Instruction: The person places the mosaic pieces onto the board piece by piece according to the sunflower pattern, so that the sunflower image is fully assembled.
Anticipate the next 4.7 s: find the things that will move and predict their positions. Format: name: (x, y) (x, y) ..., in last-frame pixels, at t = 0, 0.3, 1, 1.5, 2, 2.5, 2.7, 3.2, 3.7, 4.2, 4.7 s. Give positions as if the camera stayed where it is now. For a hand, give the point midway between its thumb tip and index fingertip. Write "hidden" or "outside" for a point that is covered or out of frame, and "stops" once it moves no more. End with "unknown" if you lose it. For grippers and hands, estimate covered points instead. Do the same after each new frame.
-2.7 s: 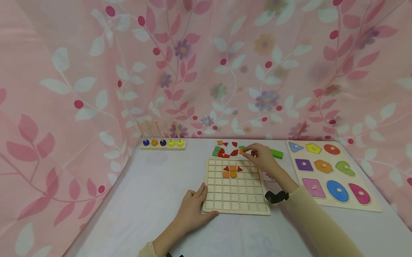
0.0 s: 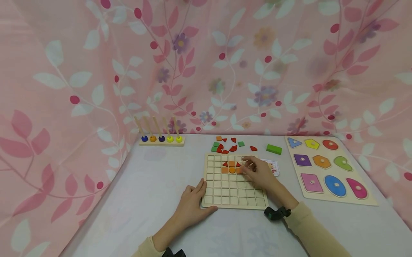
orange square tile: (219, 138) (219, 138) (219, 138) (219, 138) (219, 138) (219, 138) (219, 138) (219, 138) (218, 139) (219, 139) (224, 150)
right hand: (240, 165) (241, 153) (236, 147) (233, 149) (233, 149) (233, 149) (233, 149) (222, 140) (218, 139) (219, 139) (223, 151)

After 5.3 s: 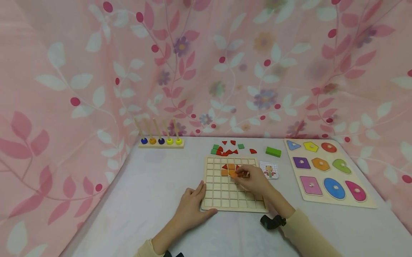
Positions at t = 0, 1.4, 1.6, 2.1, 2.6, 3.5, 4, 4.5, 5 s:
right hand: (234, 177) (233, 180) (235, 176) (239, 172) (242, 162) (235, 151) (235, 152) (235, 152) (230, 158)

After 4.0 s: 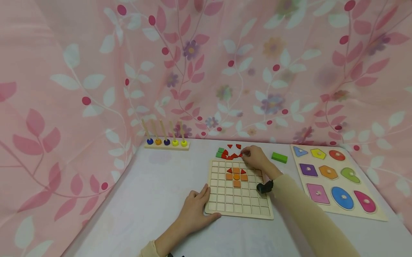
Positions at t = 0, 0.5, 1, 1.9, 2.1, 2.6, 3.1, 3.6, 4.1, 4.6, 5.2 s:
red triangle tile: (241, 155) (240, 155) (237, 159) (231, 180) (229, 184) stops
right hand: (240, 156) (240, 156) (236, 161) (230, 183) (229, 186) (228, 185) (229, 184) (229, 185) (234, 174) (241, 152) (233, 146)

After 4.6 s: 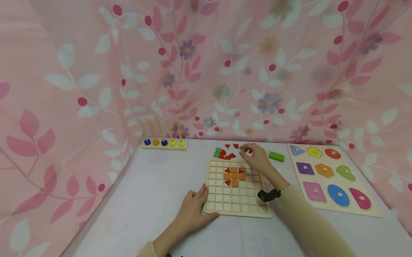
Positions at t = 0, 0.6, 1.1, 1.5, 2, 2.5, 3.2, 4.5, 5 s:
red triangle tile: (227, 146) (227, 146) (227, 146) (227, 146) (227, 145) (236, 160) (243, 182) stops
right hand: (239, 152) (231, 145) (227, 146) (227, 147) (227, 146) (236, 161) (244, 185) stops

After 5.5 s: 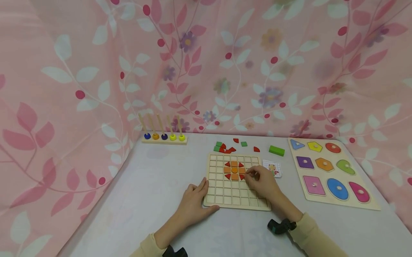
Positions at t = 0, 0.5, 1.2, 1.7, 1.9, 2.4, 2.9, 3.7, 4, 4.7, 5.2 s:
green square tile: (244, 143) (244, 143) (244, 143) (244, 144) (243, 144) (243, 144) (244, 143) (237, 178) (238, 182) (235, 184) (235, 184)
right hand: (245, 176) (249, 155) (246, 142) (246, 144) (245, 143) (244, 144) (245, 146) (238, 181) (238, 186) stops

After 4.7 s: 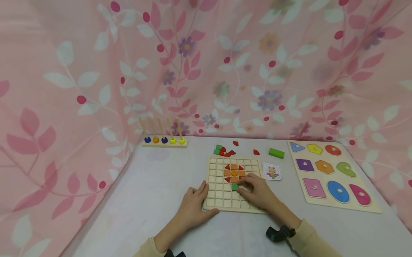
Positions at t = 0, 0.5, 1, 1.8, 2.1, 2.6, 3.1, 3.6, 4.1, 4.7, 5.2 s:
green square tile: (219, 147) (219, 147) (219, 147) (219, 147) (219, 147) (220, 146) (219, 144) (228, 150) (238, 182) (237, 194) (236, 194)
right hand: (236, 189) (236, 189) (239, 175) (217, 143) (217, 146) (219, 146) (219, 146) (228, 153) (239, 186) (237, 197) (237, 196)

